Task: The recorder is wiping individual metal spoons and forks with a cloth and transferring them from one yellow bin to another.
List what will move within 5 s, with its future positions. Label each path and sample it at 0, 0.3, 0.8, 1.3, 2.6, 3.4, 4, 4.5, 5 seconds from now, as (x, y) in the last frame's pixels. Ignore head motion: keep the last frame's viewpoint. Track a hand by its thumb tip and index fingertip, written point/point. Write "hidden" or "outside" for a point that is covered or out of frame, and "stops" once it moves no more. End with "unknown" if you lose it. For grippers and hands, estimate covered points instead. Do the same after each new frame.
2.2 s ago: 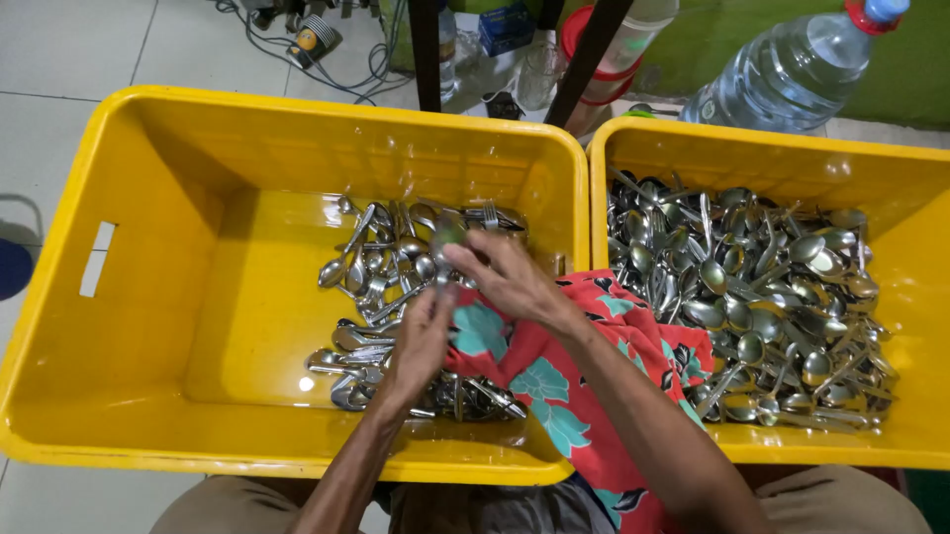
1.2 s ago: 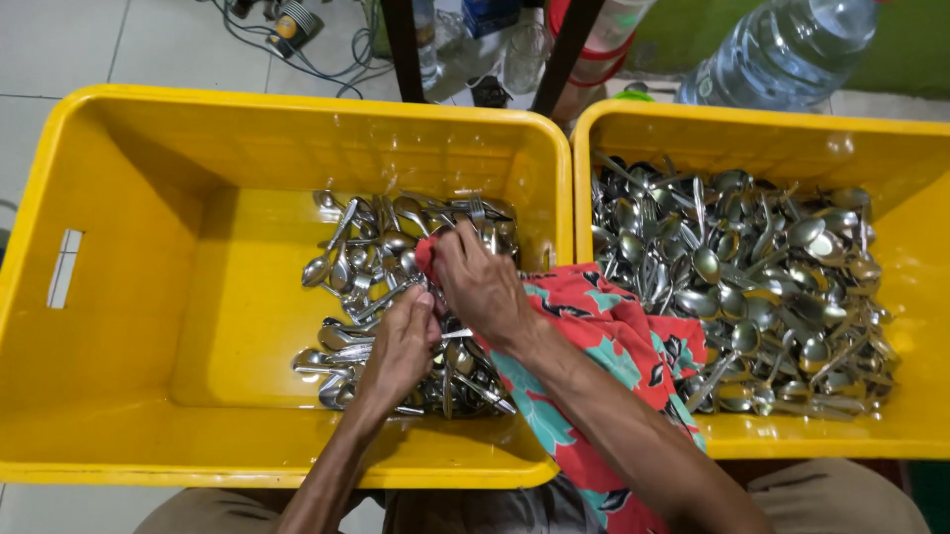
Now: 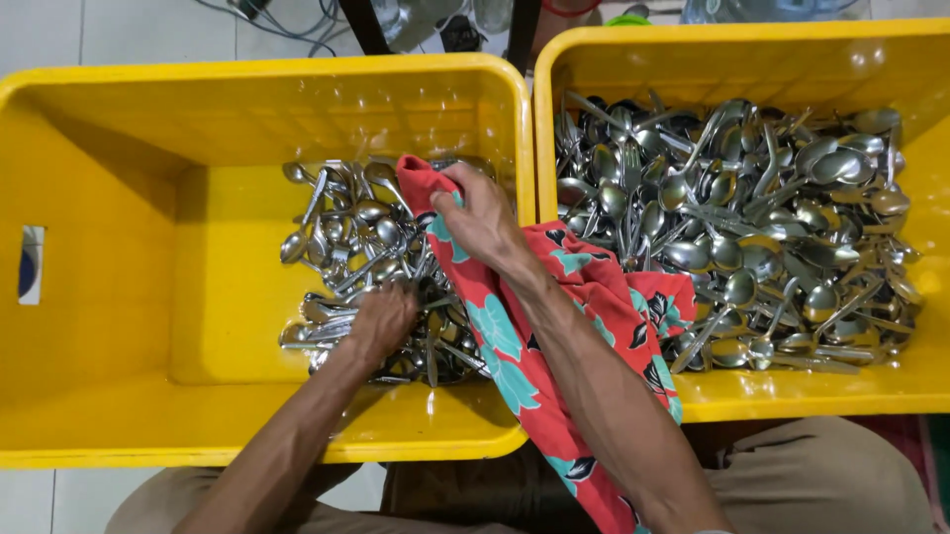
red floral cloth: (557, 326) (565, 325) (546, 343) (545, 339) (569, 338) (570, 348) (590, 332) (588, 335) (576, 339)
metal spoon: hidden (390, 261) (363, 255) (355, 250) (402, 235) (420, 258) (334, 206) hidden hidden
left hand: (398, 311)/(397, 299) (394, 297)/(392, 292) (369, 257)/(370, 252) (328, 226)/(327, 234) (370, 265)/(409, 274) (402, 268)/(413, 252) (295, 226)/(315, 226) (408, 288)/(409, 285) (389, 282)/(390, 278)
right hand: (432, 202)/(433, 196) (435, 217)/(437, 203) (399, 268)/(397, 263) (406, 285)/(410, 274) (425, 207)/(424, 208) (412, 237)/(415, 236) (433, 295)/(441, 293) (433, 275)/(442, 282) (436, 263)/(440, 271)

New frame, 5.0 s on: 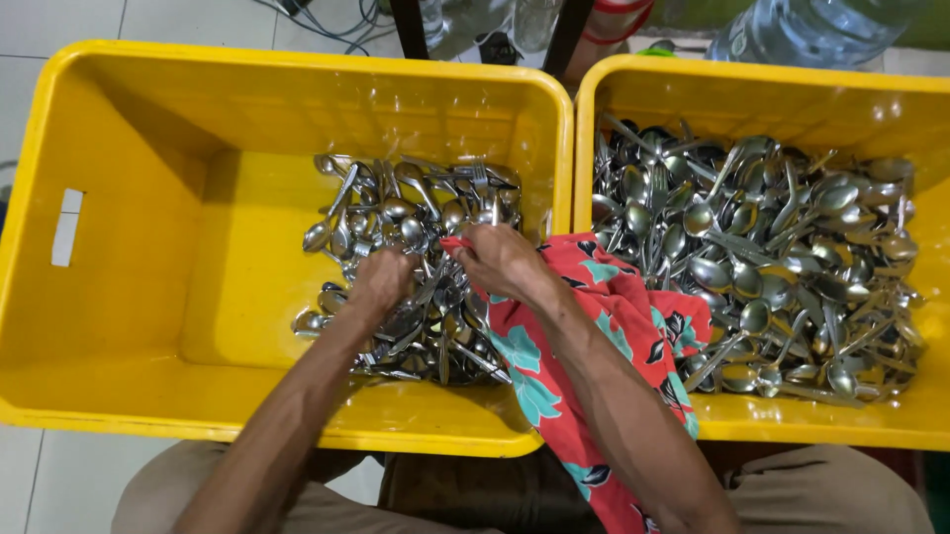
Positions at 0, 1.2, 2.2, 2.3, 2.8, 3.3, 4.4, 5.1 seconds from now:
red floral cloth: (594, 341) (573, 338) (569, 340) (567, 348) (584, 346) (604, 333) (611, 331) (587, 337)
large metal spoon: hidden (280, 221) (358, 202) (366, 203) (409, 222) (423, 240) (429, 239) (385, 244)
left hand: (403, 274)/(404, 270) (270, 255)/(265, 254) (403, 240)/(410, 253) (401, 240)/(409, 258) (389, 249)/(406, 263) (409, 262)/(428, 280) (408, 264)/(428, 287) (403, 256)/(421, 260)
right hand: (463, 255)/(464, 264) (454, 233)/(456, 232) (467, 250)/(462, 245) (459, 287)/(447, 260) (494, 202)/(492, 178) (439, 213)/(439, 211) (450, 209)/(455, 214) (421, 235)/(430, 252)

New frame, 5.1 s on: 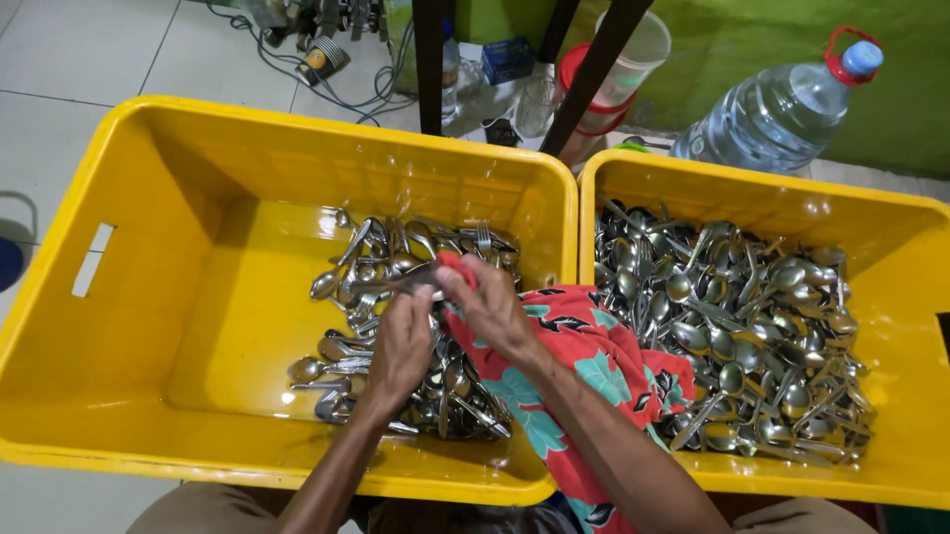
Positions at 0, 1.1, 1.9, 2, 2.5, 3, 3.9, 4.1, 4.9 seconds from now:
red floral cloth: (586, 378) (585, 380) (601, 373) (603, 374) (580, 385) (605, 377) (599, 376) (597, 376) (607, 379)
large metal spoon: (404, 280) (431, 266) (450, 272) (432, 287) (453, 293) (429, 270) (403, 312) (405, 304) (459, 276)
left hand: (419, 292)/(432, 298) (420, 296)/(426, 276) (431, 296)/(427, 276) (429, 297)/(431, 275) (431, 291)/(444, 277) (409, 284)/(427, 257) (402, 290)/(411, 264) (389, 269)/(425, 271) (437, 303)/(451, 311)
right hand: (440, 274)/(445, 291) (491, 233)/(489, 234) (454, 257)/(455, 262) (441, 269)/(443, 273) (501, 242)/(495, 240) (430, 298)/(430, 297) (415, 342)/(422, 305) (429, 314)/(433, 307) (458, 258)/(453, 260)

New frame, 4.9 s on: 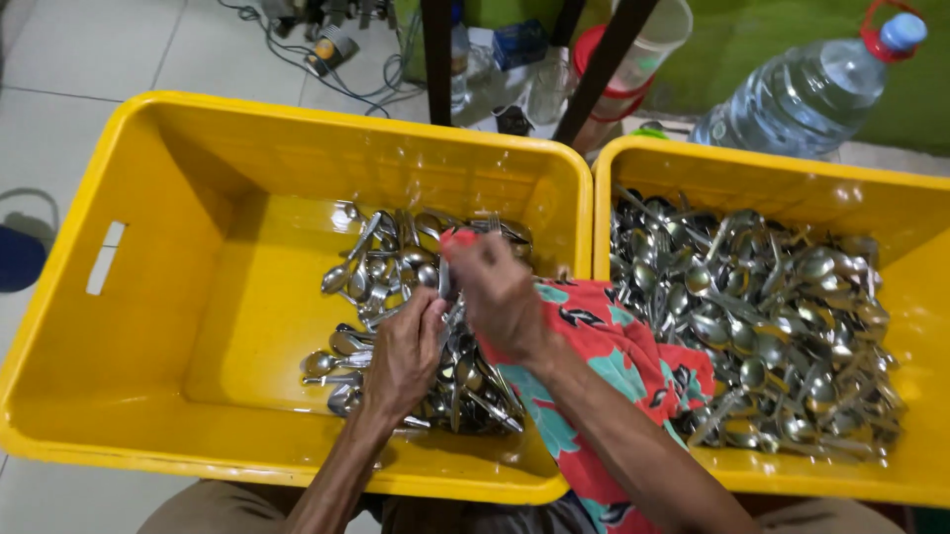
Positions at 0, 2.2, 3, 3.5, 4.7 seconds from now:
red floral cloth: (606, 374) (575, 390) (532, 355) (558, 379) (565, 377)
large metal spoon: (444, 279) (799, 291) stops
left hand: (432, 302)/(447, 309) (474, 238)/(463, 202) (381, 300)/(390, 298) (451, 276)/(461, 266) (276, 283)/(255, 282)
right hand: (449, 257)/(445, 258) (416, 331)/(410, 304) (479, 270)/(474, 264) (485, 260)/(479, 250) (482, 246)/(485, 264)

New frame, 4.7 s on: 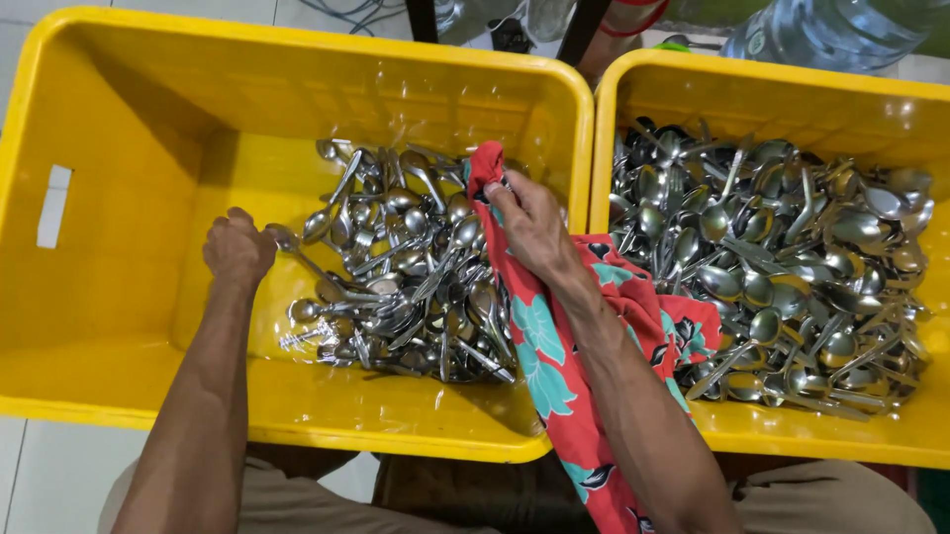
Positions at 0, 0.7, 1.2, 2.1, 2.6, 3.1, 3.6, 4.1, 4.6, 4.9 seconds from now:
red floral cloth: (579, 338) (585, 336) (583, 330) (610, 342) (623, 339) (613, 346) (611, 342) (608, 357) stops
long metal spoon: (289, 245) (281, 242) (316, 222) (443, 252) (455, 245) (446, 262) (445, 245) (453, 265) (433, 245) (468, 223)
left hand: (274, 231)/(252, 231) (297, 280)/(286, 281) (308, 255)/(306, 252) (425, 278)/(442, 301) (432, 278)/(448, 303) (405, 268)/(430, 288) (421, 277)/(438, 300) (425, 284)/(438, 307) (405, 280)/(415, 301) (347, 234)/(444, 274)
right hand: (488, 191)/(492, 212) (487, 200)/(484, 189) (478, 205)/(477, 186) (475, 206)/(482, 211) (478, 206)/(480, 210) (530, 169)/(525, 161) (469, 206)/(463, 198) (466, 206)/(469, 210) (475, 221)/(469, 205) (485, 210)/(486, 206)

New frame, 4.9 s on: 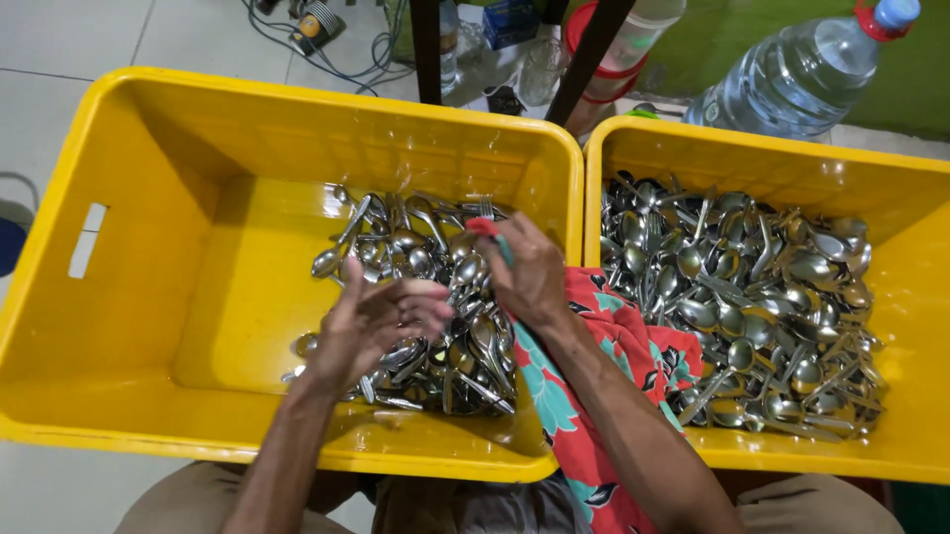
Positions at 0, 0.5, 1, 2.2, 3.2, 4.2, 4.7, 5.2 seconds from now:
red floral cloth: (591, 368) (589, 367) (591, 368) (569, 368) (583, 367) (580, 363) (595, 367) (593, 368)
long metal spoon: (463, 255) (536, 174) (411, 216) (403, 268) (462, 188) (352, 259) (412, 256) (433, 280)
left hand: (358, 261)/(441, 300) (488, 321)/(496, 321) (401, 264)/(424, 268) (399, 265)/(396, 306) (430, 256)/(464, 254) (382, 267)/(420, 261) (393, 282)/(419, 279) (412, 299)/(440, 305)
right hand: (478, 244)/(479, 241) (491, 218)/(494, 246) (469, 260)/(451, 252) (460, 270)/(442, 269) (474, 257)/(453, 270) (409, 304)/(413, 314) (456, 256)/(456, 245) (462, 236)/(467, 244)

